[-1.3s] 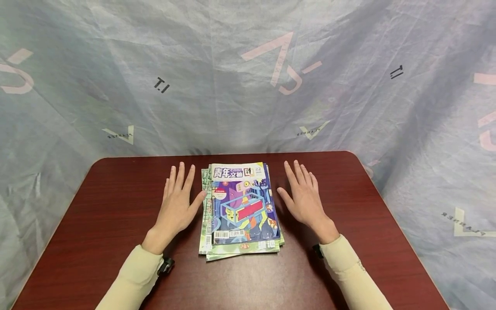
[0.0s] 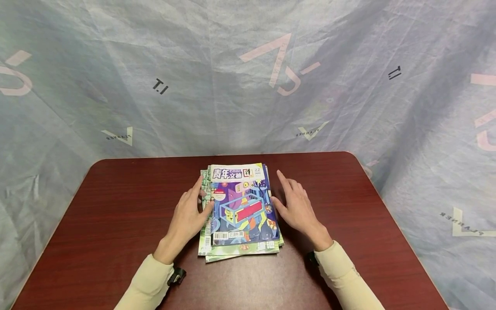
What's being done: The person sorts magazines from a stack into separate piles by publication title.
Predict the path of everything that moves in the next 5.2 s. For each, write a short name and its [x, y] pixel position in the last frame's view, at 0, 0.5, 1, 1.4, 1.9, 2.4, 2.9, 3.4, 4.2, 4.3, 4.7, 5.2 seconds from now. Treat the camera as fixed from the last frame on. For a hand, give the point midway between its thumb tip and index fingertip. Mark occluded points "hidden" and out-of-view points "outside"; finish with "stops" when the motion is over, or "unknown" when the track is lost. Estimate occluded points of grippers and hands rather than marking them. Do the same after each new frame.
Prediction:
purple illustrated magazine: [243, 202] [243, 202] [242, 202] [243, 202] [244, 202] [245, 202] [245, 204] [246, 203] [263, 194] [266, 193] [280, 189] [297, 188]
left hand: [207, 189] [211, 192] [212, 194] [215, 197] [215, 198] [214, 198] [215, 201] [220, 204] [236, 197] [240, 196] [254, 192] [271, 190]
right hand: [275, 185] [271, 192] [269, 194] [269, 195] [270, 197] [270, 197] [270, 198] [269, 201] [288, 193] [291, 192] [306, 188] [322, 188]

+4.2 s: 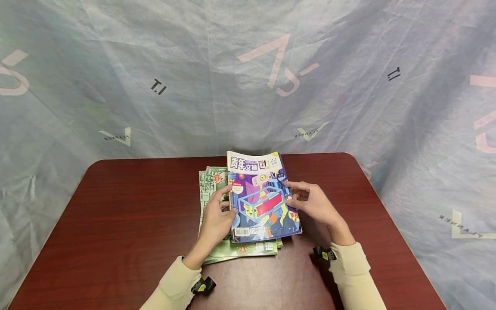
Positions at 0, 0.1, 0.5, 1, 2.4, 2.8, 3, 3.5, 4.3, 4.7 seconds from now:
purple illustrated magazine: [261, 195] [265, 195] [279, 191] [296, 190] [319, 197] [320, 198] stops
left hand: [235, 198] [238, 197] [252, 193] [269, 192] [299, 196] [302, 197] [302, 198] [302, 198] [299, 194] [296, 192]
right hand: [286, 194] [290, 193] [305, 190] [320, 190] [343, 193] [344, 195] [344, 196] [343, 198] [342, 188] [334, 181]

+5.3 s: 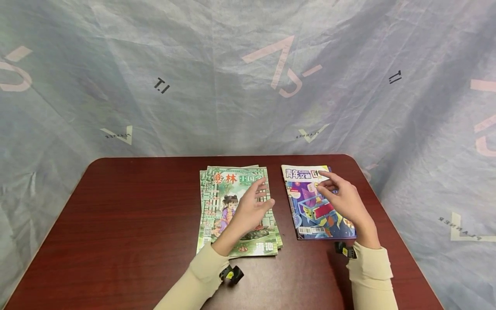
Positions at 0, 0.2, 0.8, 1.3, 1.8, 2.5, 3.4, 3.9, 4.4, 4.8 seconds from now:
left hand: [271, 189] [260, 188] [221, 190] [205, 191] [205, 197] [208, 203] stops
right hand: [320, 181] [314, 181] [300, 184] [287, 188] [277, 194] [270, 200] [268, 202] stops

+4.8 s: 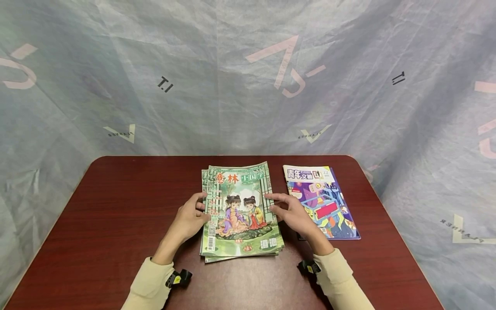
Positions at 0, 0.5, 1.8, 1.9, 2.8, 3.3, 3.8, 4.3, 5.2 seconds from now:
green magazine with two girls on the cover: [239, 208] [238, 208] [201, 204] [197, 204] [172, 204] [155, 205] [151, 209] [152, 212] [151, 215]
left hand: [209, 205] [207, 205] [168, 200] [163, 200] [135, 199] [118, 202] [114, 207] [114, 211] [113, 213]
right hand: [268, 202] [266, 203] [232, 199] [228, 198] [204, 197] [187, 198] [181, 205] [181, 208] [181, 211]

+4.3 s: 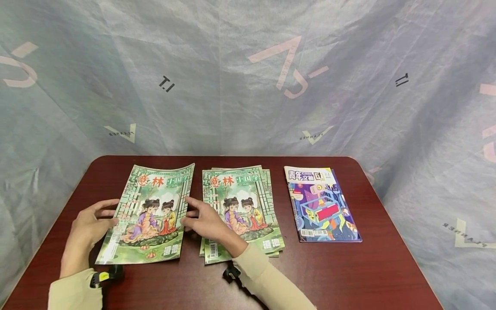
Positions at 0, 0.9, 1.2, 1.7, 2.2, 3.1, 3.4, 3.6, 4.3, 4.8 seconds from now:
left hand: [114, 210] [113, 213] [114, 211] [115, 201] [144, 194] [185, 194] [193, 197] [198, 200] [206, 207] [206, 207]
right hand: [181, 209] [181, 211] [180, 211] [187, 208] [203, 201] [248, 194] [260, 193] [268, 194] [274, 203] [271, 206]

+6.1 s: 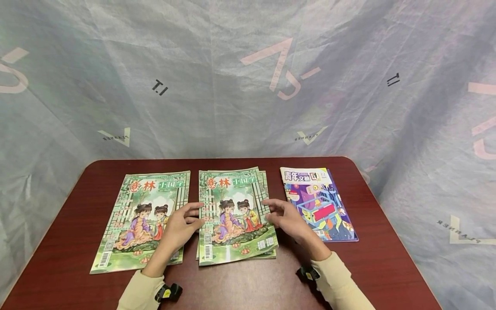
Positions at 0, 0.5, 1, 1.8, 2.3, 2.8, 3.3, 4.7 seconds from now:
green magazine with two girls on the cover: [235, 214] [235, 215] [233, 214] [209, 209] [189, 212] [175, 214] [157, 215] [144, 219]
left hand: [204, 214] [205, 214] [203, 214] [179, 207] [158, 208] [145, 211] [125, 210] [107, 215]
right hand: [264, 210] [264, 209] [262, 208] [241, 207] [221, 212] [206, 215] [187, 215] [178, 220]

